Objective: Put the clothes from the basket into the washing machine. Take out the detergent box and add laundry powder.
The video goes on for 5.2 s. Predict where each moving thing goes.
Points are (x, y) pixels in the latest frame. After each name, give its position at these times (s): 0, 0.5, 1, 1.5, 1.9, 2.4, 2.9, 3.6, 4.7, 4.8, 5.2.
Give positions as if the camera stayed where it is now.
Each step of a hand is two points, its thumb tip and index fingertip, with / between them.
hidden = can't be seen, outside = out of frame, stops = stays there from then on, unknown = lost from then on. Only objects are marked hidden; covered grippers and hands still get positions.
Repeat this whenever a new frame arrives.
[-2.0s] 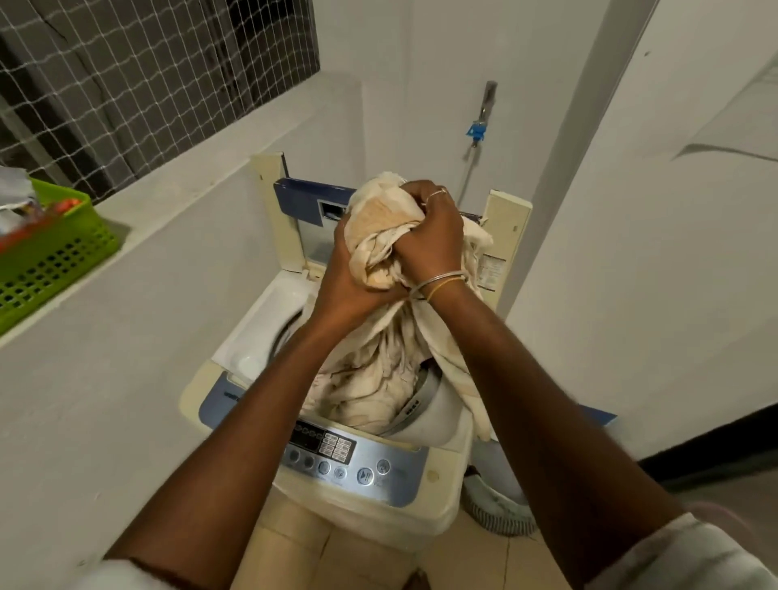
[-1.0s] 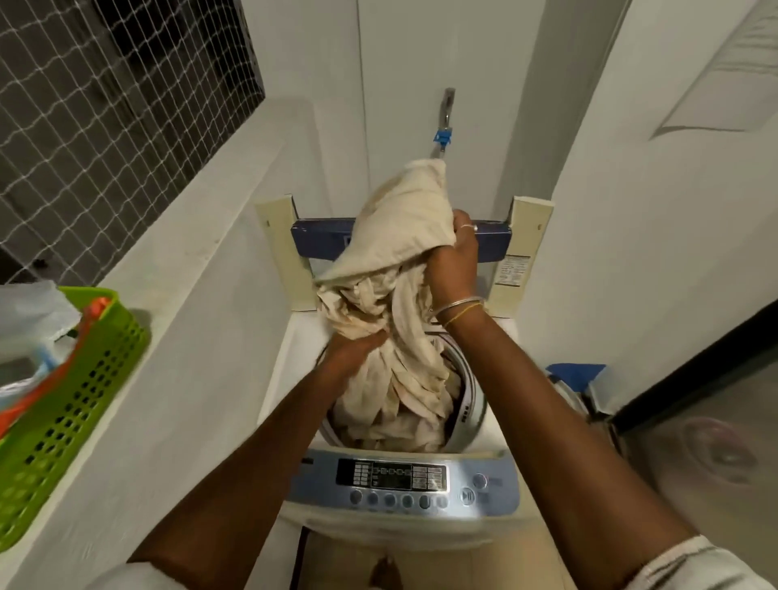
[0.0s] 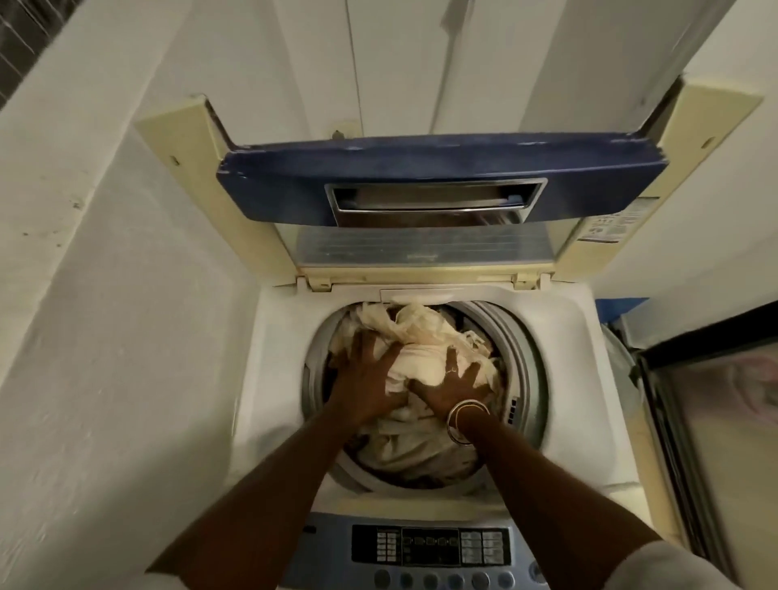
cream stained cloth: (411, 387) (413, 396) (409, 396) (406, 388) (413, 392) (428, 415) stops
left hand: (413, 396)/(400, 339) (400, 383)/(431, 340) (418, 380)/(430, 337) (412, 468)/(390, 383) (380, 442)/(388, 378) (430, 380)/(421, 356) (576, 388)/(556, 331) (750, 403)/(736, 367) (477, 371)/(460, 333) (445, 371)/(427, 335) (387, 371)/(376, 337)
right hand: (406, 378)/(455, 348) (418, 370)/(465, 380) (412, 381)/(441, 373) (420, 424)/(422, 342) (430, 400)/(466, 365) (455, 388)/(472, 357) (622, 402)/(658, 341) outside (544, 381)/(542, 334) (506, 380)/(507, 335) (447, 366)/(461, 330)

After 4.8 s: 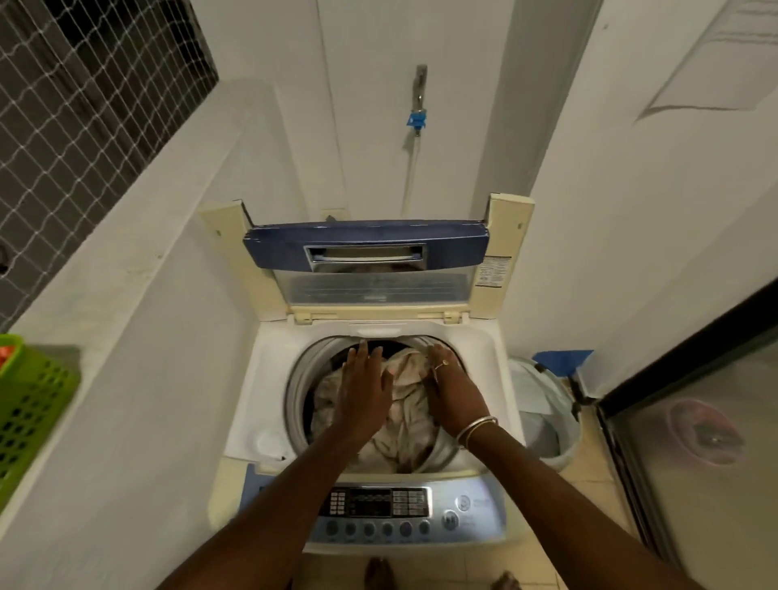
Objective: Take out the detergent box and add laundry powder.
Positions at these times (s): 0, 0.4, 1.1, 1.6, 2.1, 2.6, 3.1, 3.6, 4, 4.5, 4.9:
white detergent box: (379, 330) (379, 330) (377, 330) (378, 334) (376, 343) (372, 351) (371, 348) (344, 331) (197, 296) (84, 284) (77, 282)
left hand: (384, 371)/(374, 348) (345, 375)/(340, 353) (361, 328)/(370, 330) (355, 331)/(369, 340) (346, 341)/(355, 347) (343, 352)/(351, 360) (341, 366)/(348, 356) (318, 377)/(314, 355) (175, 355)/(134, 334) (98, 310)/(35, 317) (106, 306)/(26, 311)
right hand: (422, 374)/(425, 346) (387, 370)/(400, 347) (392, 334)/(388, 331) (390, 340)/(384, 341) (400, 350)/(398, 344) (399, 358)/(395, 353) (405, 357)/(396, 339) (383, 326)/(375, 309) (234, 272)/(232, 272) (103, 250)/(116, 242) (97, 236)/(114, 229)

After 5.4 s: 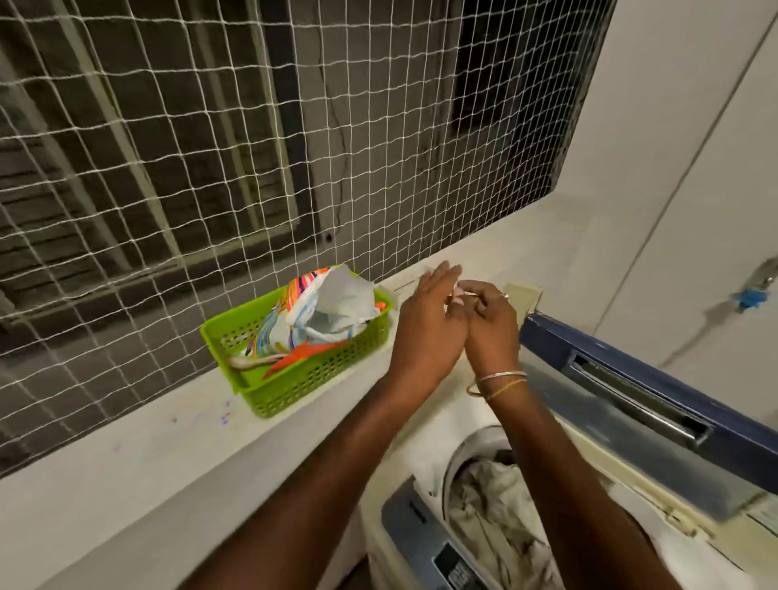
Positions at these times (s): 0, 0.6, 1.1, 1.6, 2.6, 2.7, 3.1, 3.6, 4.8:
small spoon: hidden hidden hidden hidden hidden (338, 299) (362, 295) (360, 297) (424, 264)
left hand: (450, 303)/(458, 268) (300, 243)/(317, 238) (297, 248)/(318, 250) (297, 250)/(319, 252) (302, 256)/(324, 261) (300, 254)/(323, 260) (298, 240)/(321, 247) (305, 237)/(328, 243) unknown
right hand: (458, 299)/(451, 286) (364, 318)/(372, 326) (357, 312)/(376, 312) (346, 315)/(369, 309) (332, 293)/(347, 320) (344, 292)/(354, 318) (383, 277)/(379, 297) (394, 268)/(389, 287) (443, 246)/(444, 258)

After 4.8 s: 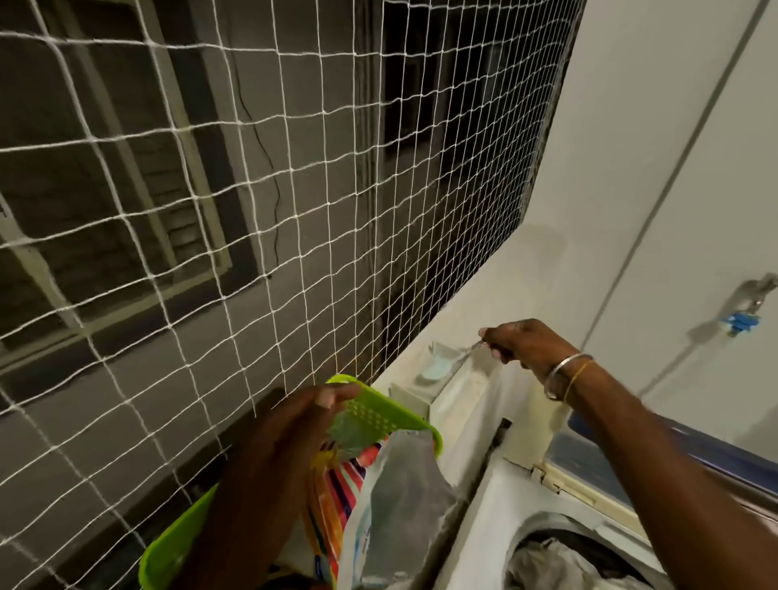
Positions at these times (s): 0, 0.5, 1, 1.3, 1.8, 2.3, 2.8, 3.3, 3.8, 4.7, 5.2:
small spoon: (457, 358) (454, 367) (462, 352) (482, 329) (490, 447) (445, 460) (411, 469) (432, 456) (478, 376) (459, 361) (464, 347)
right hand: (478, 331)/(485, 349) (475, 338)/(483, 353) (488, 321)/(483, 332) (517, 302)/(513, 321) (539, 396)/(534, 439) (382, 478)/(401, 504) (433, 432)/(442, 470) (482, 397)/(477, 427) (519, 330)/(515, 355) (483, 328)/(482, 342) (496, 320)/(489, 331)

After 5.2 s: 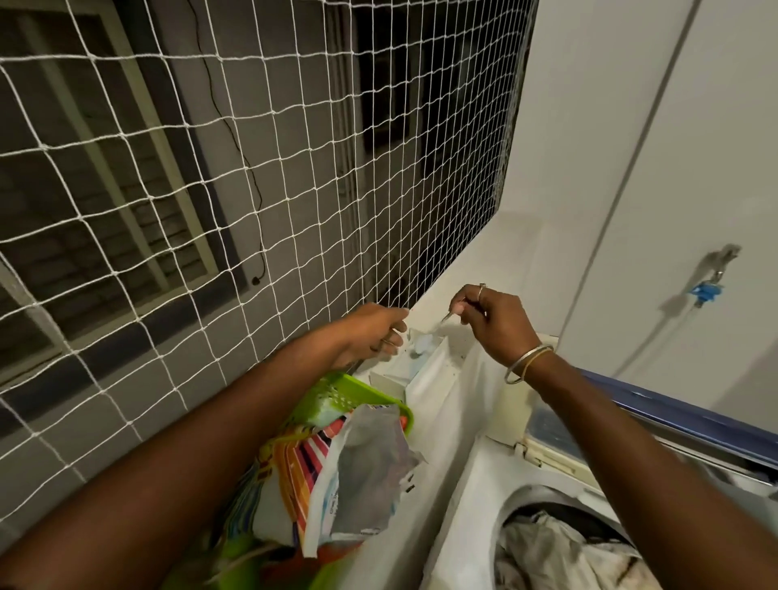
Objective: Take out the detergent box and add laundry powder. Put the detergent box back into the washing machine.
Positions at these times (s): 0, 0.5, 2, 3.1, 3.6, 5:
white detergent box: (413, 367) (413, 367) (413, 367) (462, 356) (417, 356) (621, 537)
small spoon: (434, 330) (461, 370) hidden hidden hidden hidden
left hand: (406, 310)/(407, 334) (390, 318)/(407, 349) (344, 369)/(373, 390) (436, 345)/(404, 362) (417, 363)/(396, 375) (589, 532)/(597, 513)
right hand: (462, 302)/(456, 312) (503, 332)/(498, 359) (357, 477)/(388, 478) (477, 336)/(466, 336) (449, 337)/(444, 337) (661, 569)/(665, 550)

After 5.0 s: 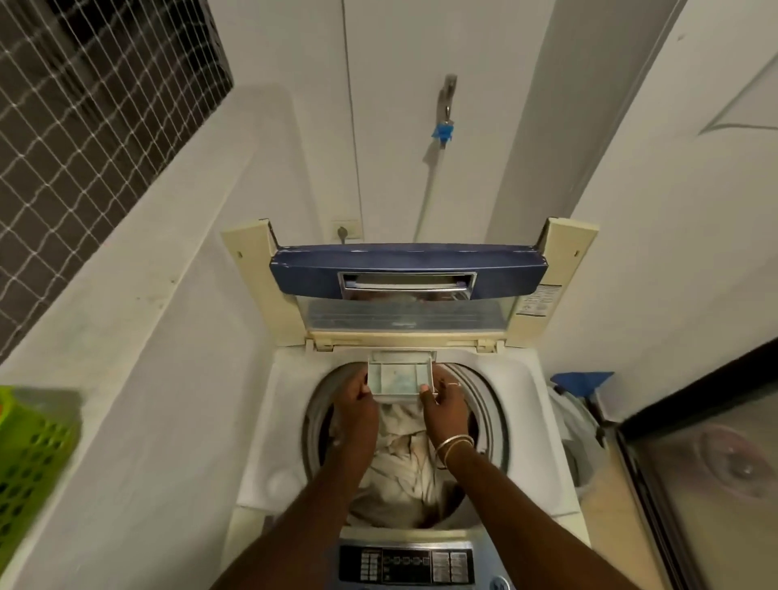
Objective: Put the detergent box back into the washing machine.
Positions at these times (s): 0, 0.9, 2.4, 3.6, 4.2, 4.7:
left hand: (371, 388)/(376, 369) (372, 386)/(376, 369) (373, 369)/(372, 358) stops
right hand: (424, 388)/(428, 372) (424, 381)/(428, 368) (430, 369)/(428, 367) stops

